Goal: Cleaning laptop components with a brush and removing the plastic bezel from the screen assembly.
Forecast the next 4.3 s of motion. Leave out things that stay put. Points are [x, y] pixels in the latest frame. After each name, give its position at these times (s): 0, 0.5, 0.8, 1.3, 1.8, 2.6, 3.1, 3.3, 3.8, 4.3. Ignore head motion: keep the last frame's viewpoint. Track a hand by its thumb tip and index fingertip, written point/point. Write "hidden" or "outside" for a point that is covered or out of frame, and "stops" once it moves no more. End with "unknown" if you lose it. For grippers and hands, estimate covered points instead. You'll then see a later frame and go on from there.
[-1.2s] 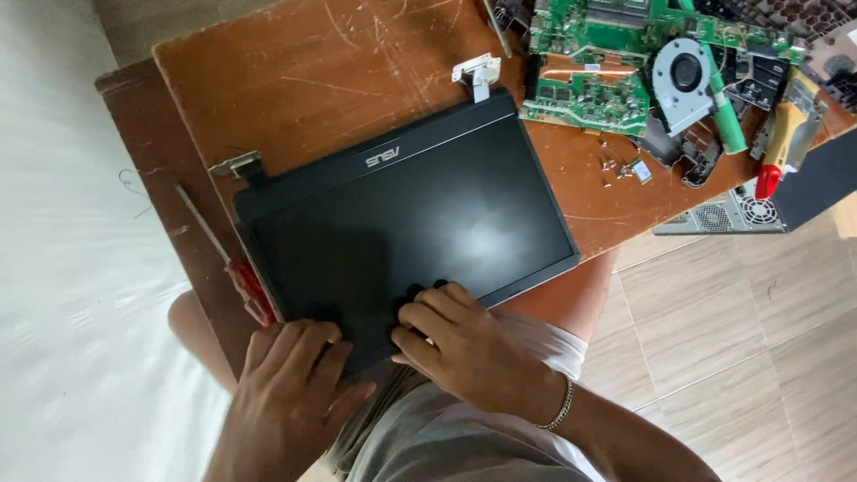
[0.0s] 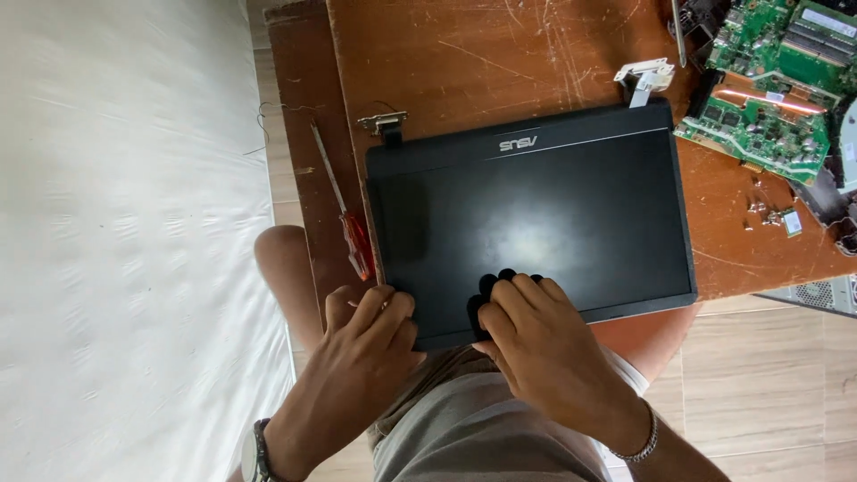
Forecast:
black plastic screen bezel: [453, 341] [450, 339] [451, 341] [419, 351] [519, 331] [522, 329] [520, 329] [523, 329] [522, 329] [538, 324]
left hand: [418, 349]/[403, 344] [419, 350]/[407, 344] [413, 348]/[399, 339] [391, 328]/[380, 347] [400, 304]/[388, 328] [408, 301]/[391, 327] [403, 307]/[388, 325] [401, 304]/[381, 333] [391, 303]/[384, 340] [409, 343]/[399, 348]
right hand: [473, 338]/[489, 329] [470, 335]/[491, 327] [473, 340]/[491, 335] [427, 357]/[436, 340] [406, 354]/[409, 342] [404, 354]/[403, 322] [397, 349]/[399, 332] [396, 348]/[412, 353] [401, 343]/[404, 334] [425, 348]/[428, 338]

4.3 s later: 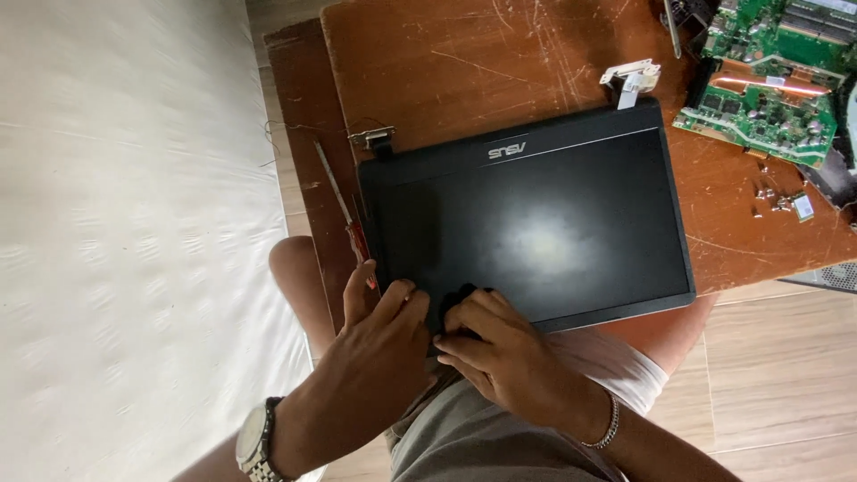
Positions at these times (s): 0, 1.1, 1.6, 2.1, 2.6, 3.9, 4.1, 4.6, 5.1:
black plastic screen bezel: [546, 325] [464, 348] [479, 345] [486, 342] [506, 341] [549, 327] [558, 327] [564, 326] [578, 324]
left hand: [421, 350]/[412, 356] [439, 343]/[435, 353] [479, 356]/[455, 339] [456, 335]/[458, 345] [492, 347]/[478, 347] [520, 348]/[508, 333] [544, 347]/[526, 322] [542, 338]/[520, 332] [554, 336]/[544, 323]
right hand: [436, 354]/[438, 344] [456, 347]/[474, 334] [477, 348]/[490, 333] [481, 345]/[502, 341] [509, 342]/[523, 335] [577, 315]/[597, 313] [577, 314]/[593, 312] [588, 320]/[609, 306] [596, 311]/[617, 315]

